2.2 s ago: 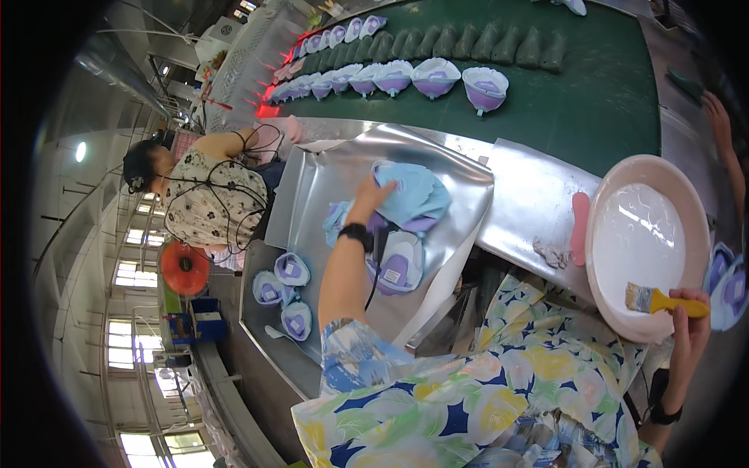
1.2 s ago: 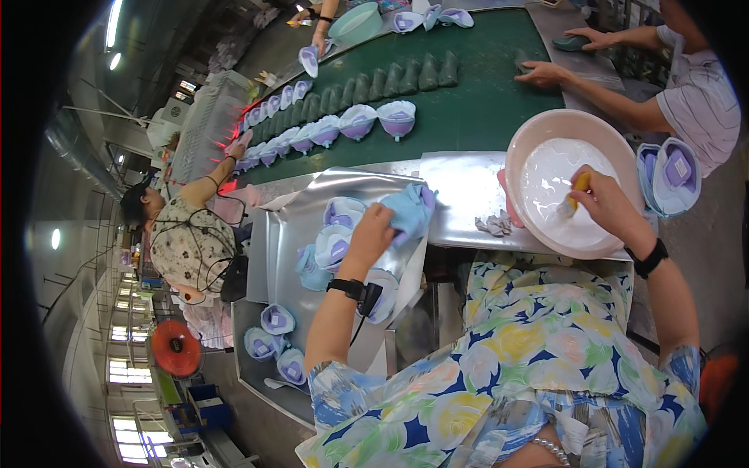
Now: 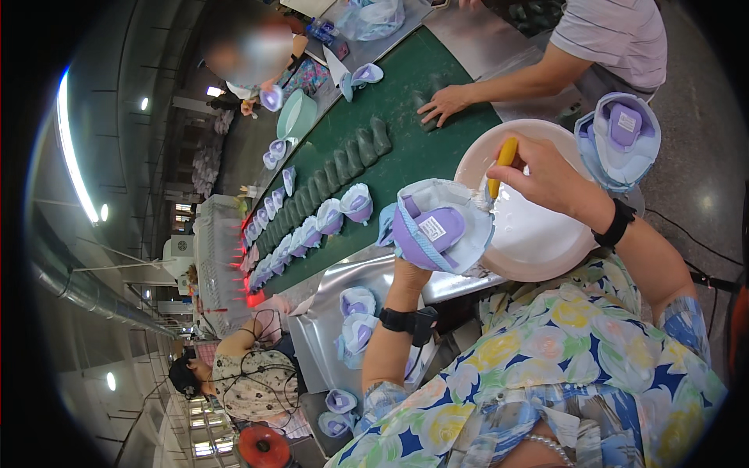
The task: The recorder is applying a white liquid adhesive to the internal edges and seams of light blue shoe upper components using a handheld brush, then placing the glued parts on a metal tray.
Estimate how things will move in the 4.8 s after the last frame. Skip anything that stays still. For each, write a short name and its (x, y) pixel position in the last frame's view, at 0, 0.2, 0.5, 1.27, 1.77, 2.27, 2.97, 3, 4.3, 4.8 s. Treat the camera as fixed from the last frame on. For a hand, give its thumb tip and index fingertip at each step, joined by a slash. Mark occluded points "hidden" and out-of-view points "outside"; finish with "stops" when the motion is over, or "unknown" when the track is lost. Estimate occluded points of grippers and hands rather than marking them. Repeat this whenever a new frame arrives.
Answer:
yellow-handled glue brush: (500, 170) (504, 180) (502, 197) (488, 242) (491, 228) (503, 207) (491, 183) (492, 182) (552, 188) (517, 139)
light blue and purple shoe upper: (439, 226) (437, 225) (432, 219) (487, 264) (474, 249) (476, 249) (474, 227) (467, 223) (370, 186) (370, 186)
light blue and purple shoe upper: (398, 222) (398, 222) (398, 222) (398, 222) (398, 222) (398, 222) (398, 222) (398, 222) (416, 209) (463, 214)
left hand: (429, 215)/(431, 195) (436, 231)/(420, 209) (406, 235)/(402, 217) (477, 238)/(500, 238) (468, 240)/(487, 241) (457, 230)/(474, 219) (442, 215)/(451, 205) (439, 213)/(447, 202) (414, 212)/(406, 194) (443, 209)/(443, 193)
right hand: (494, 174)/(504, 162) (499, 171)/(511, 169) (499, 184)/(510, 183) (502, 254)/(492, 246) (504, 236)/(494, 229) (504, 219)/(502, 210) (491, 191)/(491, 180) (493, 188)/(493, 178) (554, 194)/(553, 184) (520, 140)/(517, 129)

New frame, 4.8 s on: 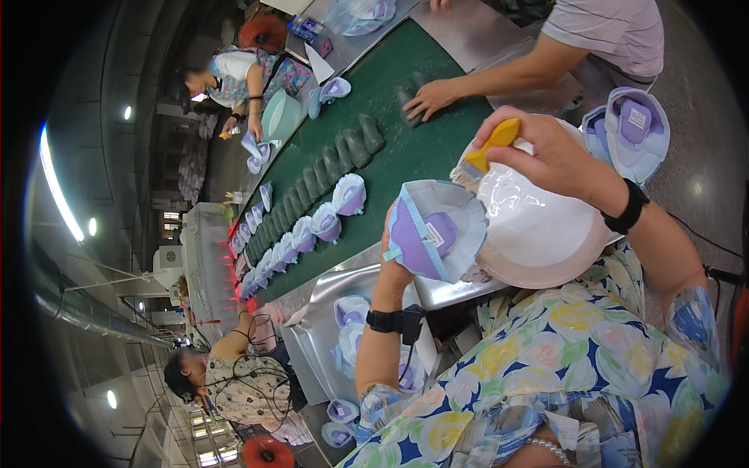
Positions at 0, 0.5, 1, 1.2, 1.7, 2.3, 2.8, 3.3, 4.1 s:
yellow-handled glue brush: (488, 152) (501, 179) (497, 191) (500, 204) (486, 254) (492, 237) (488, 204) (455, 210) (568, 183)
light blue and purple shoe upper: (435, 230) (428, 216) (422, 212) (432, 219) (478, 272) (471, 251) (459, 263) (430, 262) (348, 207)
left hand: (415, 225)/(414, 207) (404, 237)/(397, 213) (419, 228)/(385, 210) (405, 223)/(392, 207) (476, 244)/(490, 236) (459, 236)/(477, 239) (441, 235)/(458, 225) (421, 232)/(442, 216) (322, 242)/(303, 258)
right hand: (491, 153)/(488, 140) (499, 167)/(508, 164) (490, 190)/(500, 181) (497, 201)/(504, 191) (507, 272)/(495, 266) (507, 240)/(491, 236) (489, 210)/(485, 198) (465, 221)/(458, 209) (583, 165)/(577, 160)

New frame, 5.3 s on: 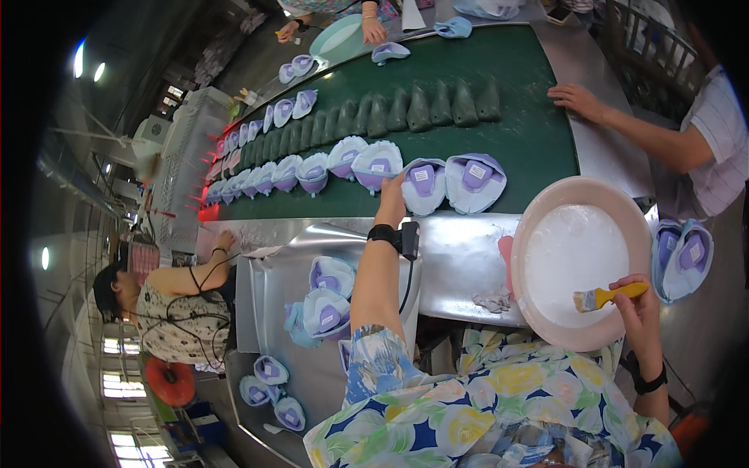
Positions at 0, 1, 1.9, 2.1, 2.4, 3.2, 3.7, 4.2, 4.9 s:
yellow-handled glue brush: (609, 296) (554, 294) (628, 239) (631, 228) (619, 250) (638, 281) (613, 257) (617, 285) (638, 263)
light blue and purple shoe upper: (424, 185) (465, 305) (477, 261) (526, 262) (542, 247) (538, 289) (545, 291) (543, 279) (401, 150)
left hand: (406, 178)/(393, 176) (456, 294)/(479, 280) (449, 246)/(454, 230) (502, 248)/(504, 227) (516, 254)/(511, 229) (531, 261)/(553, 257) (538, 263)/(554, 258) (529, 246)/(531, 233) (397, 165)/(381, 150)
right hand: (621, 296)/(623, 284) (558, 309)/(557, 298) (630, 245)/(632, 232) (629, 235)/(633, 219) (626, 242)/(624, 238) (633, 296)/(640, 279) (610, 266)/(613, 250) (615, 295)/(617, 284) (644, 269)/(645, 256)

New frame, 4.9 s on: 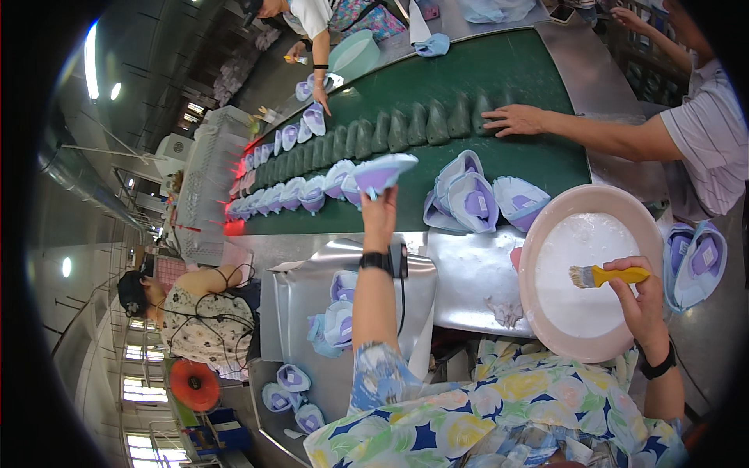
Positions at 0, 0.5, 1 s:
light blue and purple shoe upper: (440, 214) (469, 219) (378, 309)
left hand: (382, 187)/(369, 174) (455, 215)/(449, 210) (371, 263)/(376, 241)

